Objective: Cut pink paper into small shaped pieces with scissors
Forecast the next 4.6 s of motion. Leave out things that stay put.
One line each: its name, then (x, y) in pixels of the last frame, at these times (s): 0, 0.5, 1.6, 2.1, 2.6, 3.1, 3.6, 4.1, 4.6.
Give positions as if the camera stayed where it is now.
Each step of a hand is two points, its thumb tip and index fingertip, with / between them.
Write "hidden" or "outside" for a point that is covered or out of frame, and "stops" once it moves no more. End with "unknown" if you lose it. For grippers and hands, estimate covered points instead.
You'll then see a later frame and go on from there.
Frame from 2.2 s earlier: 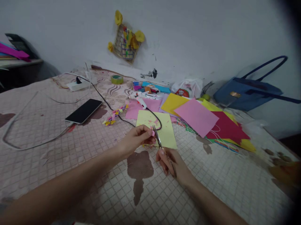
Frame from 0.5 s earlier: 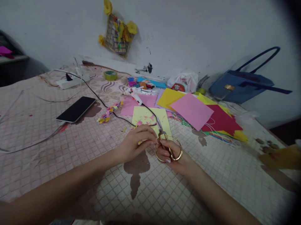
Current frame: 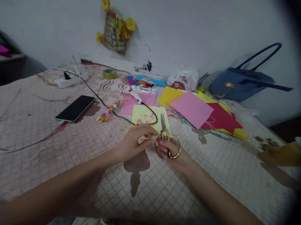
gold-handled scissors: (165, 134) (169, 133) (156, 141) stops
small pink paper piece: (156, 143) (156, 140) (147, 127) (147, 127) (147, 126) (147, 125) stops
left hand: (155, 140)/(160, 138) (157, 140)/(155, 144) (148, 127)/(146, 129) (148, 128)/(146, 129) (148, 127)/(145, 129) (149, 128)/(147, 130) (148, 127)/(146, 129) stops
right hand: (159, 140)/(162, 147) (159, 139)/(160, 143) (152, 145)/(154, 155) (153, 144)/(156, 155) stops

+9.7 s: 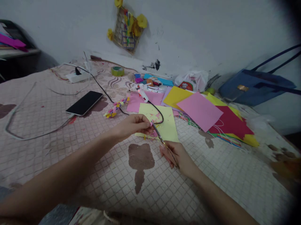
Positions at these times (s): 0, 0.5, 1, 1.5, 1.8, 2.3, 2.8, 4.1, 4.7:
gold-handled scissors: (163, 142) (163, 143) (162, 143) (162, 143) (162, 144) (164, 140) (171, 132) stops
small pink paper piece: (151, 124) (151, 123) (149, 124) (148, 125) (148, 126) (147, 126) (146, 124) (159, 140) (159, 136)
left hand: (152, 126)/(150, 127) (151, 124)/(149, 125) (150, 125)/(148, 125) (150, 126)/(147, 126) (150, 127)/(146, 126) (148, 125)/(146, 126) (146, 126)/(147, 127) (160, 137)/(158, 142) (161, 139)/(158, 141)
right hand: (160, 145)/(163, 157) (160, 146)/(162, 157) (160, 146)/(162, 157) (161, 148)/(162, 160) (161, 147)/(163, 159) (163, 143)/(164, 155) (171, 133)/(167, 144) (161, 138)/(161, 141) (162, 136)/(163, 141)

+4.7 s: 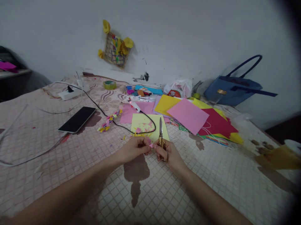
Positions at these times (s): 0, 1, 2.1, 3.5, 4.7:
gold-handled scissors: (161, 139) (160, 138) (160, 140) (153, 147) (156, 142)
small pink paper piece: (151, 145) (150, 146) (149, 142) (144, 135) (147, 140)
left hand: (153, 148)/(150, 150) (152, 148)/(150, 151) (150, 142)/(149, 145) (144, 134)/(144, 136) (147, 139)/(147, 141)
right hand: (154, 145)/(155, 149) (153, 144)/(153, 150) (157, 143)/(154, 153) (150, 153)/(156, 162) (157, 145)/(151, 157)

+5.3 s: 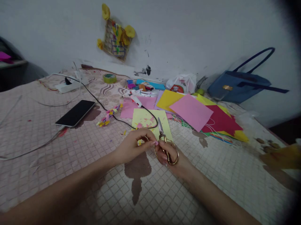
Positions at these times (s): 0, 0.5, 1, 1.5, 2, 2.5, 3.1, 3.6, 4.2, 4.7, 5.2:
gold-handled scissors: (163, 136) (162, 137) (162, 137) (169, 136) (163, 139) (157, 146) stops
small pink paper piece: (156, 143) (152, 135) (157, 145) (157, 145) (152, 138) (147, 131) (147, 130) (147, 131) (147, 130) stops
left hand: (155, 143)/(157, 144) (152, 137)/(154, 138) (155, 148)/(161, 151) (157, 141)/(157, 147) (154, 138)/(151, 143) (148, 130)/(146, 133) (148, 131)/(146, 133) (148, 131)/(146, 133) (147, 130)/(146, 132) (148, 131)/(147, 133) (147, 129)/(145, 132)
right hand: (160, 141)/(158, 152) (161, 141)/(154, 152) (159, 143)/(160, 151) (160, 143)/(161, 150) (161, 142)/(156, 152) (154, 151)/(156, 160) (154, 151)/(158, 160) stops

